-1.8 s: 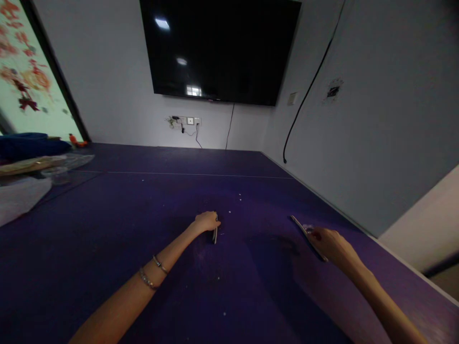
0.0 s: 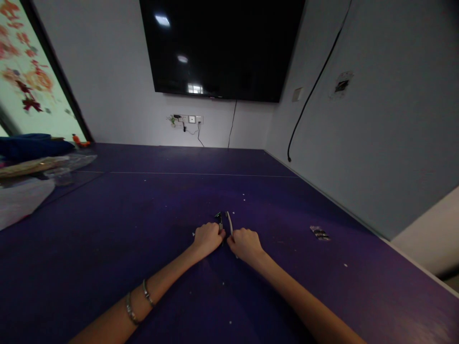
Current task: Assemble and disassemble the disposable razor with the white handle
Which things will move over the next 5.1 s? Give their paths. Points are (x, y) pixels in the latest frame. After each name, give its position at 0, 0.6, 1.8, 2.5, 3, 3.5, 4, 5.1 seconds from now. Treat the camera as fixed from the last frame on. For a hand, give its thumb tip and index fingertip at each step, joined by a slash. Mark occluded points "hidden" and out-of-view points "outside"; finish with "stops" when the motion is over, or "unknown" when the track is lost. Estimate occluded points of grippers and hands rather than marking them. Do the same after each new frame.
clear pack of razor cartridges: (320, 233) (320, 233) (321, 232) (256, 224) (239, 227) stops
left hand: (223, 231)/(218, 237) (223, 230)/(218, 236) (203, 213)/(200, 222) (203, 216)/(202, 223) (204, 217)/(203, 224) (204, 218)/(203, 224) (202, 214)/(201, 217) (197, 218)/(196, 210)
right hand: (232, 235)/(236, 241) (230, 236)/(236, 241) (328, 238)/(316, 225) (261, 229)/(257, 217) (243, 233)/(239, 220) (245, 233)/(240, 220) (255, 221)/(250, 213) (266, 224)/(262, 215)

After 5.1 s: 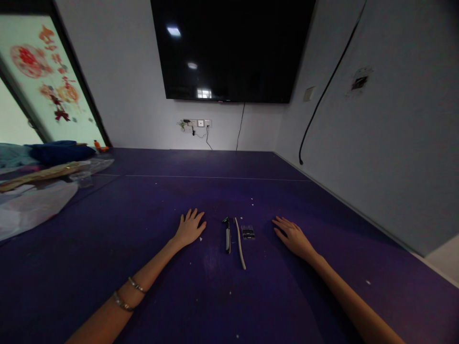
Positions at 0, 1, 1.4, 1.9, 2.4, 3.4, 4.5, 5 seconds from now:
black and silver razor handle: (228, 238) (226, 235) (204, 217) (204, 226) (204, 227) (219, 228) (204, 226) (216, 220)
dark razor blade head: (226, 221) (226, 217) (211, 205) (211, 215) (211, 216) (223, 216) (221, 216) hidden
left hand: (205, 221)/(204, 213) (230, 223)/(226, 229) (210, 207)/(211, 211) (211, 211)/(209, 220) (212, 212)/(210, 220) (223, 222)/(225, 232) (206, 217)/(213, 224) (221, 214)/(224, 218)
right hand: (276, 230)/(272, 221) (276, 230)/(271, 221) (276, 230)/(272, 221) (276, 230)/(272, 221) (276, 230)/(272, 221) (227, 215)/(222, 214) (219, 217)/(216, 215) (239, 241)/(246, 246)

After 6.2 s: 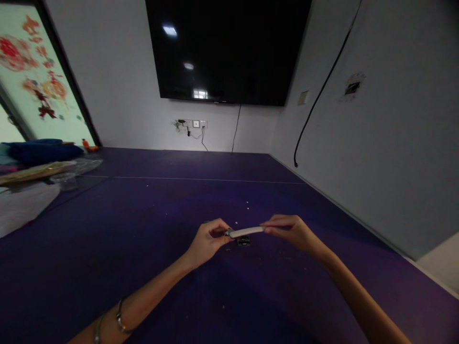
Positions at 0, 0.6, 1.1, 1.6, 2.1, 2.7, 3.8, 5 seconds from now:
black and silver razor handle: (227, 233) (229, 237) (232, 245) (232, 243) (234, 246) (234, 246) (228, 246) (223, 222)
white toothbrush: (254, 230) (260, 234) (259, 229) (255, 240) (259, 230) (261, 231) (268, 219) (245, 259)
left hand: (234, 239)/(231, 236) (239, 243)/(234, 240) (241, 250)/(237, 247) (242, 251)/(238, 247) (243, 250)/(239, 247) (243, 251)/(239, 248) (238, 241)/(233, 239) (225, 224)/(228, 228)
right hand: (266, 229)/(260, 227) (270, 234)/(264, 231) (269, 233)/(264, 231) (269, 236)/(262, 234) (271, 234)/(264, 231) (271, 235)/(265, 232) (275, 224)/(268, 220) (250, 264)/(245, 278)

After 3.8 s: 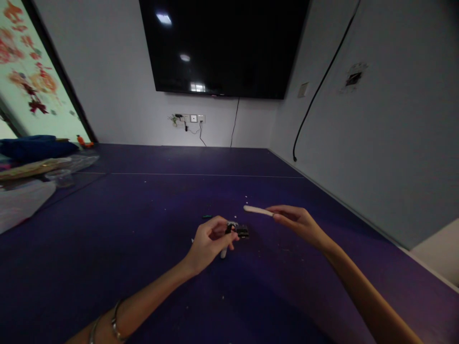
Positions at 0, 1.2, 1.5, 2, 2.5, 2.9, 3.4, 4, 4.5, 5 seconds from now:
black and silver razor handle: (227, 239) (222, 216) (226, 218) (226, 219) (229, 222) (230, 224) (229, 222) (229, 223) (225, 222) (225, 224)
white toothbrush: (267, 212) (244, 249) (240, 251) (246, 248) (249, 241) (247, 241) (245, 249) (247, 248) (254, 235) (265, 215)
left hand: (237, 234)/(232, 233) (224, 218)/(227, 222) (227, 221)/(230, 225) (228, 222)/(231, 226) (229, 224)/(232, 230) (229, 226)/(234, 232) (228, 225)/(233, 230) (229, 225)/(233, 231) (226, 221)/(231, 223) (231, 226)/(233, 227)
right hand: (274, 217)/(266, 213) (248, 256)/(243, 269) (246, 259)/(240, 271) (249, 262)/(243, 273) (250, 261)/(246, 273) (248, 262)/(244, 274) (246, 263)/(243, 279) (246, 266)/(244, 282) (255, 252)/(249, 259) (268, 217)/(267, 225)

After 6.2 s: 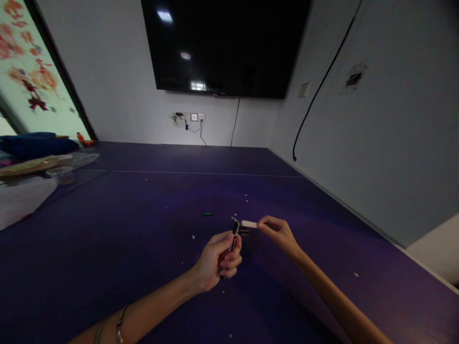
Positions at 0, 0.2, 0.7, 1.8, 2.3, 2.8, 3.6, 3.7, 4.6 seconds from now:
black and silver razor handle: (235, 239) (234, 239) (229, 227) (229, 234) (229, 230) (223, 216) (226, 216) (225, 217) (227, 221)
white toothbrush: (256, 226) (253, 227) (261, 219) (254, 230) (255, 227) (250, 224) (231, 246) (231, 246) (238, 232)
left hand: (235, 234)/(238, 246) (236, 234)/(238, 246) (233, 228)/(236, 235) (235, 234)/(236, 239) (233, 231)/(234, 236) (229, 220)/(227, 226) (234, 224)/(232, 228) stops
right hand: (257, 225)/(259, 231) (256, 225)/(257, 231) (265, 217)/(265, 225) (264, 226)/(265, 230) (262, 226)/(264, 232) (250, 227)/(247, 233) (235, 251)/(230, 265) (235, 252)/(229, 266) (239, 246)/(237, 262)

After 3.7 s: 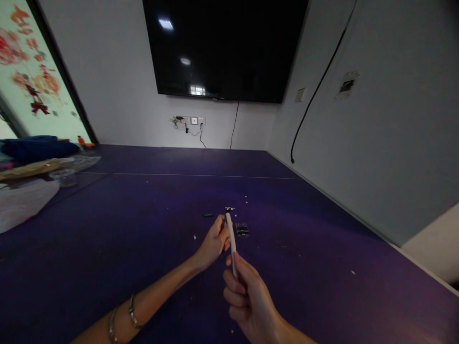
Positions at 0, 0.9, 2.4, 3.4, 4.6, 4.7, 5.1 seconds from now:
black and silver razor handle: (226, 217) (228, 221) (224, 228) (222, 228) (225, 217) (226, 220) (226, 221)
white toothbrush: (232, 244) (239, 231) (234, 215) (239, 213) (248, 207) (244, 211) (244, 213)
left hand: (235, 223)/(232, 227) (235, 224)/(233, 229) (226, 229)/(230, 229) (228, 223)/(230, 225) (228, 219)/(233, 218) stops
right hand: (236, 250)/(231, 263) (240, 243)/(238, 259) (237, 213)/(247, 226) (240, 210)/(246, 223) (250, 204)/(255, 218) (247, 207)/(253, 221) (248, 209)/(253, 220)

